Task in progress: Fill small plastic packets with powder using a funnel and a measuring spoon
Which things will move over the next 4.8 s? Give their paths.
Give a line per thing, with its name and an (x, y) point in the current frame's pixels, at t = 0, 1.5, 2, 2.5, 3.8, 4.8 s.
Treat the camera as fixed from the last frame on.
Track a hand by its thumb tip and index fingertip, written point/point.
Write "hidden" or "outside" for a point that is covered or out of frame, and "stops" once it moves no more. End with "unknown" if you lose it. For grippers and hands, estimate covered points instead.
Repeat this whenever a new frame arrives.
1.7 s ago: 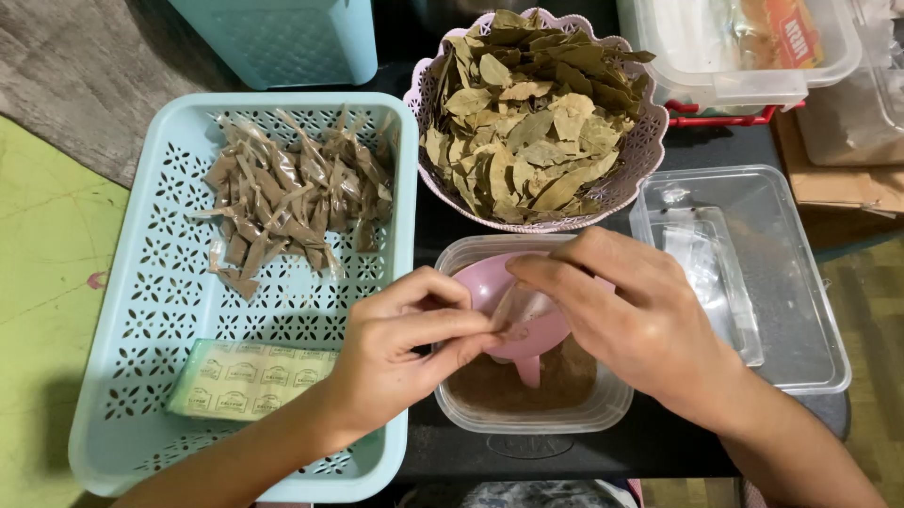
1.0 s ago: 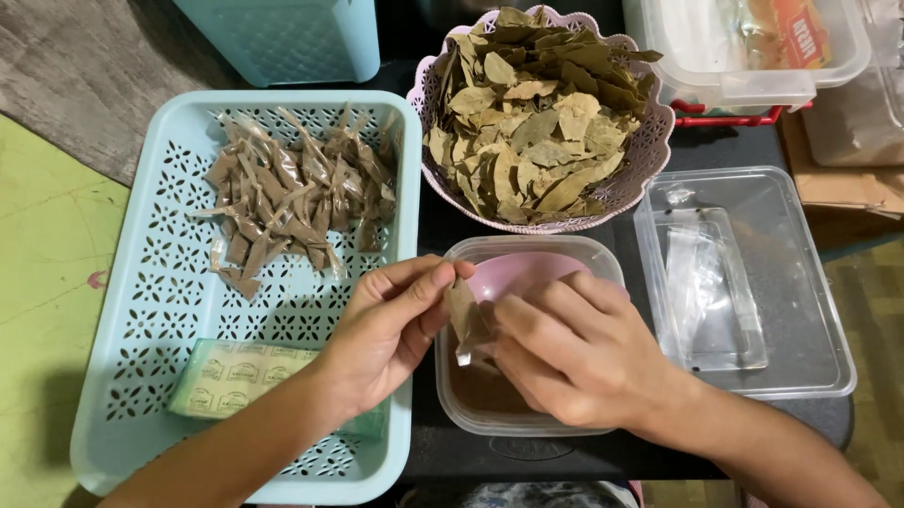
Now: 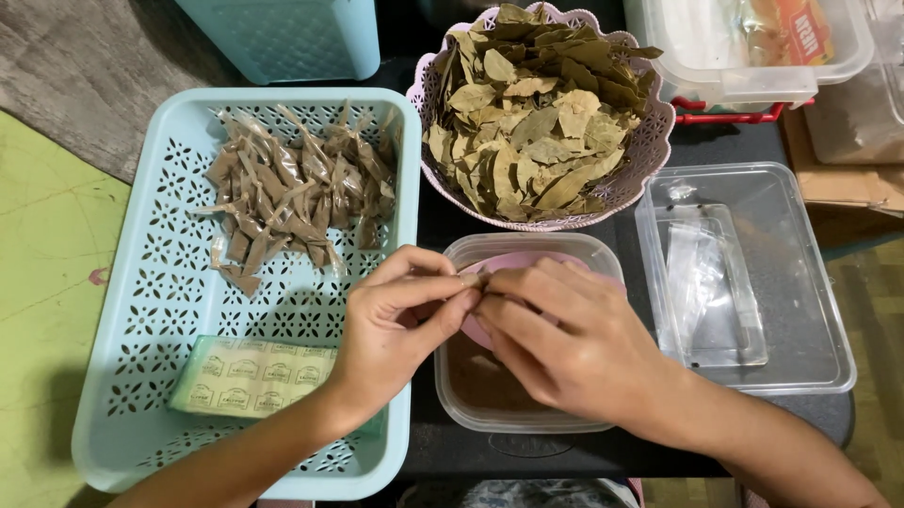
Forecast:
small powder-filled plastic packet: (473, 282) (498, 336) (497, 334) (492, 329) (487, 347) (496, 341)
left hand: (470, 302)/(476, 279) (491, 340)/(495, 328) (491, 337)/(494, 323) (490, 339)/(490, 324) (482, 327)/(484, 308) (495, 332)/(493, 325)
right hand: (484, 316)/(485, 302) (502, 326)/(494, 297) (500, 321)/(492, 295) (503, 316)/(500, 307) (487, 331)/(495, 310) (507, 321)/(501, 309)

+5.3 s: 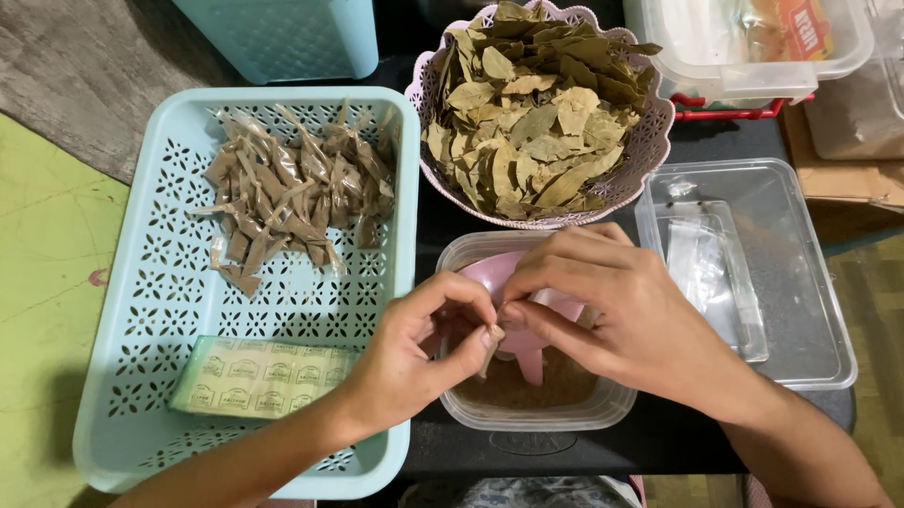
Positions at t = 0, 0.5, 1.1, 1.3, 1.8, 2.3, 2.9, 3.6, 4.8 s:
small powder-filled plastic packet: (490, 341) (508, 303) (512, 313) (511, 311) (511, 303) hidden hidden hidden hidden
left hand: (494, 336)/(492, 324) (491, 332)/(491, 301) (500, 328)/(506, 321) (497, 328)/(507, 314) (498, 331)/(509, 309) (252, 193)/(212, 108) (431, 304)/(450, 288) (497, 322)/(495, 253) (501, 318)/(501, 269)
right hand: (507, 314)/(506, 306) (544, 273)/(541, 266) (518, 307)/(521, 297) (532, 304)/(527, 295) (536, 280)/(536, 267) (537, 271)/(534, 256) (564, 273)/(552, 268) (696, 222)/(683, 215) (687, 287)/(684, 284)

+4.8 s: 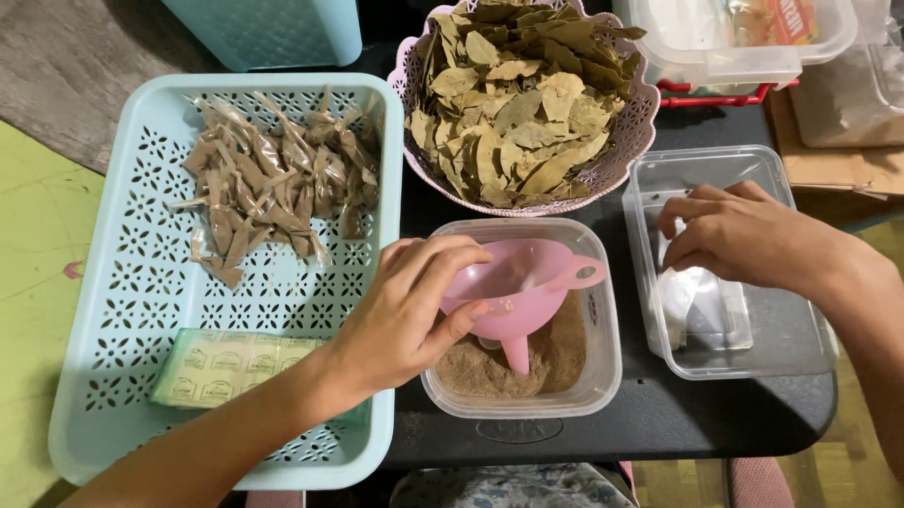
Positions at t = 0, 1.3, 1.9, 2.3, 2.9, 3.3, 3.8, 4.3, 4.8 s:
small empty clear plastic packet: hidden (679, 244) (518, 281) (488, 308) (516, 281) (492, 300) (499, 287) (492, 313) (502, 291)
left hand: (489, 307)/(489, 258) (490, 315)/(490, 263) (501, 357)/(492, 294) (504, 333)/(485, 319) (482, 313)/(482, 307) (501, 335)/(493, 298) (488, 314)/(499, 316) (489, 317)/(497, 316) (492, 317)/(510, 304)
right hand: (677, 276)/(674, 273) (671, 226)/(684, 213) (529, 305)/(523, 289) (497, 329)/(509, 312) (540, 269)/(543, 263) (544, 277)/(518, 293) (535, 291)/(507, 263) (515, 279)/(508, 294) (528, 295)/(514, 260)

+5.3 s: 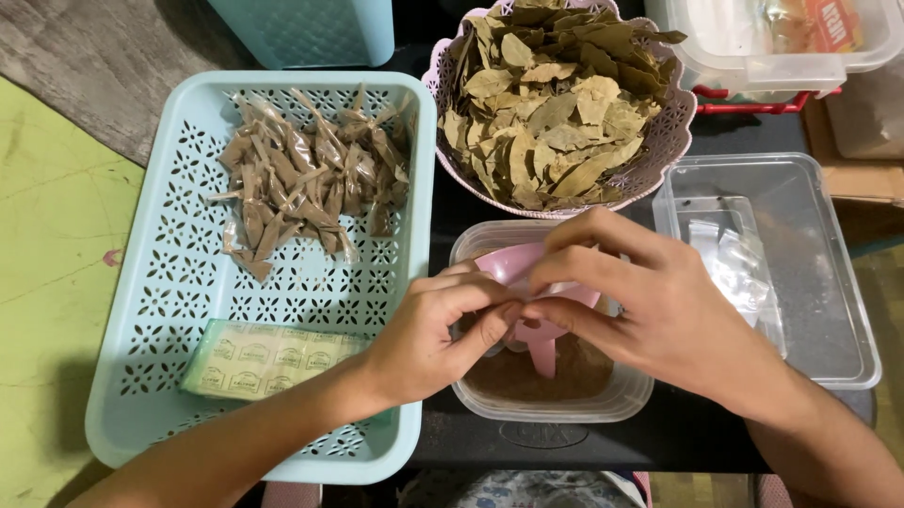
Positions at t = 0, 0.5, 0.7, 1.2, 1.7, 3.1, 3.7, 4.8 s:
small empty clear plastic packet: (520, 299) (517, 303) (517, 315) (519, 318) (518, 324) stops
left hand: (516, 318)/(520, 323) (526, 322)/(502, 328) (527, 329)/(530, 304) (531, 328)/(527, 309) (520, 330)/(508, 324) (522, 322)/(520, 303) (530, 338)/(510, 310) (524, 319)/(513, 320)
right hand: (532, 306)/(532, 285) (543, 299)/(532, 292) (542, 309)/(525, 301) (538, 307)/(533, 300) (526, 329)/(527, 306) (535, 312)/(534, 301) stops

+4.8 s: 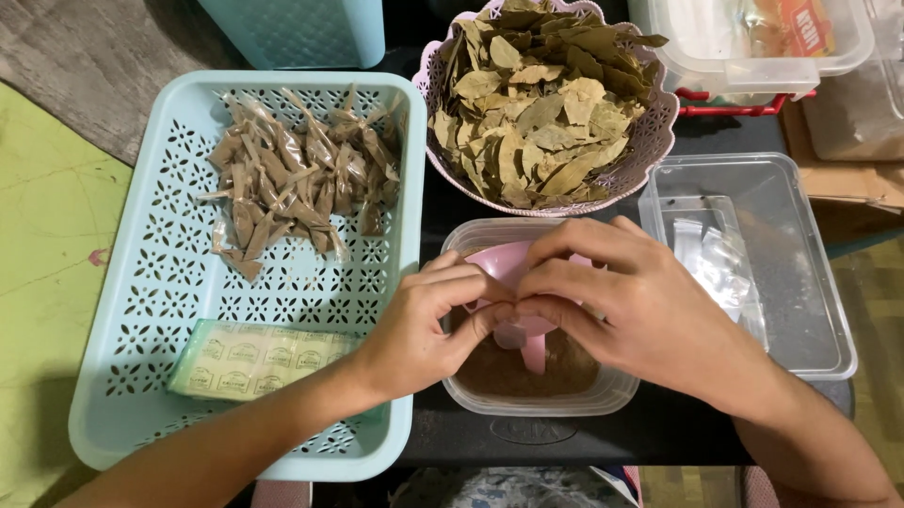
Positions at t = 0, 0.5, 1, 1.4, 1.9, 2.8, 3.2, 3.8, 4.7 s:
pink plastic funnel: (520, 286) (520, 286) (553, 243) (580, 184) (580, 188) (585, 174) (652, 136) (608, 159) (596, 172)
small empty clear plastic packet: (508, 325) (510, 341) (521, 351) (510, 333) (494, 333) (479, 320) (483, 316) (483, 325) (481, 327)
left hand: (516, 315)/(505, 317) (518, 343)/(513, 324) (520, 363)/(517, 340) (523, 344)/(518, 327) (519, 335)/(516, 319) (505, 309)/(507, 292) (509, 317)/(505, 302) stops
right hand: (523, 301)/(523, 290) (571, 352)/(554, 268) (608, 292)/(617, 269) (602, 243)/(595, 227) (604, 242)/(603, 238) (626, 231)/(617, 218) (731, 170)/(754, 149) (685, 184)/(714, 178) (663, 216)/(677, 161)

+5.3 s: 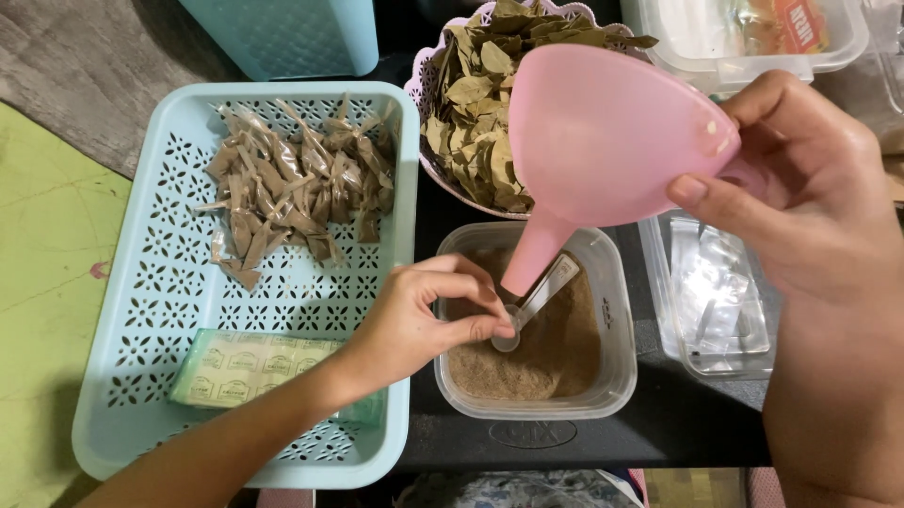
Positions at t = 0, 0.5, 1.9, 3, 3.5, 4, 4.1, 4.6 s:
pink plastic funnel: (610, 144) (586, 182) (591, 158) (588, 160) (597, 154) (593, 159) (597, 155) (612, 137)
left hand: (504, 334)/(509, 319) (502, 316)/(505, 300) (502, 319)/(504, 303) (503, 318)/(505, 302) (503, 320)/(505, 302) (506, 329)/(503, 313) (506, 328)/(498, 310) (500, 315)/(509, 290)
right hand: (674, 191)/(724, 147) (663, 258)/(714, 224) (669, 217)/(689, 165) (669, 219)/(688, 163) (677, 212)/(694, 157) (674, 222)/(690, 162) (676, 216)/(692, 156) (687, 196)/(717, 148)

